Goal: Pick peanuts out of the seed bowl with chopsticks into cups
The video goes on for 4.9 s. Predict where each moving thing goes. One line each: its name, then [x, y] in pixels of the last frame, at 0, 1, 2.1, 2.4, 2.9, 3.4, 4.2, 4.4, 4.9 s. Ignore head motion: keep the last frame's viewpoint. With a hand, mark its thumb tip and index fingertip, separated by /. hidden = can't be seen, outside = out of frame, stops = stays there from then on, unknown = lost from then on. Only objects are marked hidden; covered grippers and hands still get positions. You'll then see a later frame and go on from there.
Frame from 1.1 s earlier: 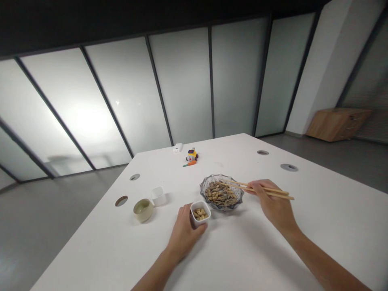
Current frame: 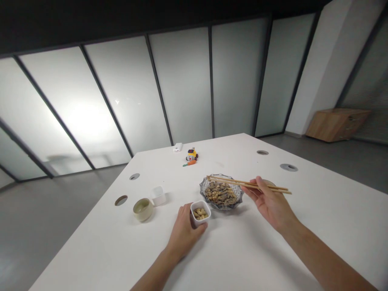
pair of wooden chopsticks: [249, 185] [242, 197] [245, 194] [245, 195] [249, 195] [251, 193] [245, 197] stops
right hand: [256, 178]/[256, 183] [252, 185]/[250, 193] [240, 193]/[239, 198] [240, 194]/[240, 198] [241, 193]/[241, 197] [245, 191]/[247, 196] [239, 197]/[238, 200] [240, 198]/[238, 200] [238, 199]/[235, 201]

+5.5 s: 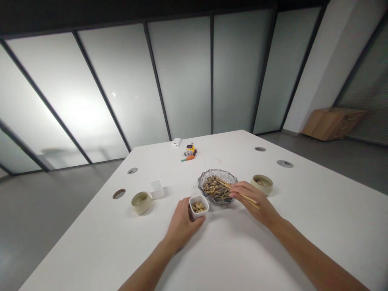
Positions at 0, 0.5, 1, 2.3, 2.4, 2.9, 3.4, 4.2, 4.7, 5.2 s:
pair of wooden chopsticks: [236, 192] [237, 192] [250, 182] [301, 176] [306, 178] [314, 176] [247, 181] [248, 186] [251, 182] [246, 183]
peanut: hidden hidden [209, 173] [247, 172] [253, 177] hidden hidden hidden hidden hidden
right hand: [233, 195]/[230, 196] [234, 194]/[230, 196] [252, 179]/[244, 182] [307, 169]/[303, 173] [308, 171]/[306, 175] [318, 168]/[314, 176] [244, 173]/[245, 184] [244, 182]/[243, 188] [257, 171]/[252, 180] [255, 172]/[255, 178]

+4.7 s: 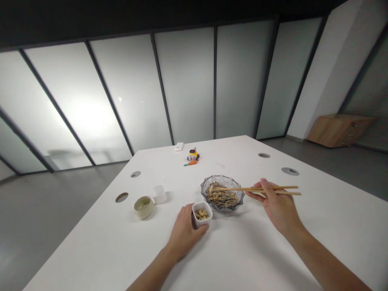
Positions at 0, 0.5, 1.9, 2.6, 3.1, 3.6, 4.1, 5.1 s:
pair of wooden chopsticks: [256, 190] [250, 190] [250, 195] [251, 195] [253, 190] [242, 199] [248, 195] [247, 197]
right hand: [262, 179]/[257, 187] [259, 180]/[260, 186] [246, 189]/[244, 195] [247, 186]/[243, 190] [259, 179]/[254, 186] [248, 185]/[244, 188] [245, 189]/[240, 190] [245, 191]/[239, 195]

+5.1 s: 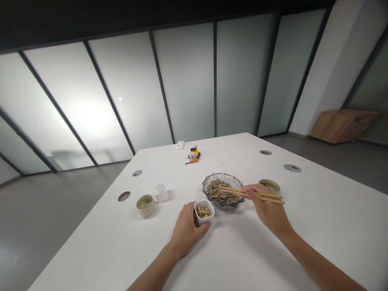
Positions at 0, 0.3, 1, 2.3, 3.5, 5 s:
right hand: [246, 188]/[241, 192] [241, 192]/[237, 195] [244, 189]/[239, 192] [245, 187]/[239, 191] [250, 186]/[244, 190] [259, 179]/[254, 186]

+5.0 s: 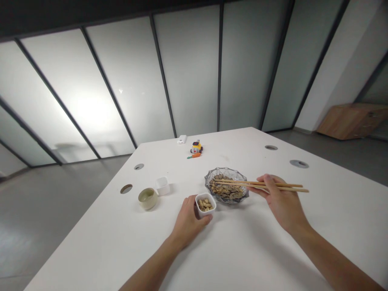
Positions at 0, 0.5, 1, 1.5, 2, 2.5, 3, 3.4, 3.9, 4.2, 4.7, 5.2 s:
pair of wooden chopsticks: [259, 185] [247, 188] [246, 187] [243, 189] [244, 188] [244, 189] [255, 181] [255, 181] [260, 189] [301, 172] [344, 201] [254, 183]
peanut: hidden hidden hidden hidden hidden hidden [210, 173] [211, 172] [217, 189] [234, 158] [275, 177] hidden
right hand: [265, 174]/[258, 181] [245, 182]/[240, 187] [244, 182]/[240, 187] [239, 186]/[236, 189] [239, 184]/[237, 188] [239, 187]/[237, 190] [263, 176]/[259, 180] [277, 175]/[276, 177] [287, 179]/[279, 183] [316, 167]/[312, 171] [337, 191]/[323, 195] [245, 179]/[244, 186]

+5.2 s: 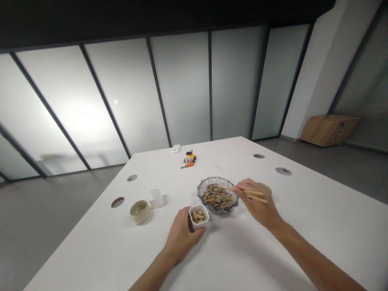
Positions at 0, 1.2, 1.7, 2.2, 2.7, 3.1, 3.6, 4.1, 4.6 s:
pair of wooden chopsticks: [242, 192] [240, 198] [244, 188] [243, 201] [245, 204] [244, 206] [242, 206] [250, 197] [242, 200]
peanut: hidden hidden [206, 182] [208, 207] [210, 213] [205, 218] [198, 215] hidden hidden
right hand: [234, 188]/[234, 194] [234, 196]/[232, 199] [255, 181]/[254, 186] [262, 189]/[259, 193] [265, 191]/[261, 196] [266, 193]/[260, 200] [255, 198]/[249, 204] [247, 189]/[243, 197] [236, 197]/[234, 201]

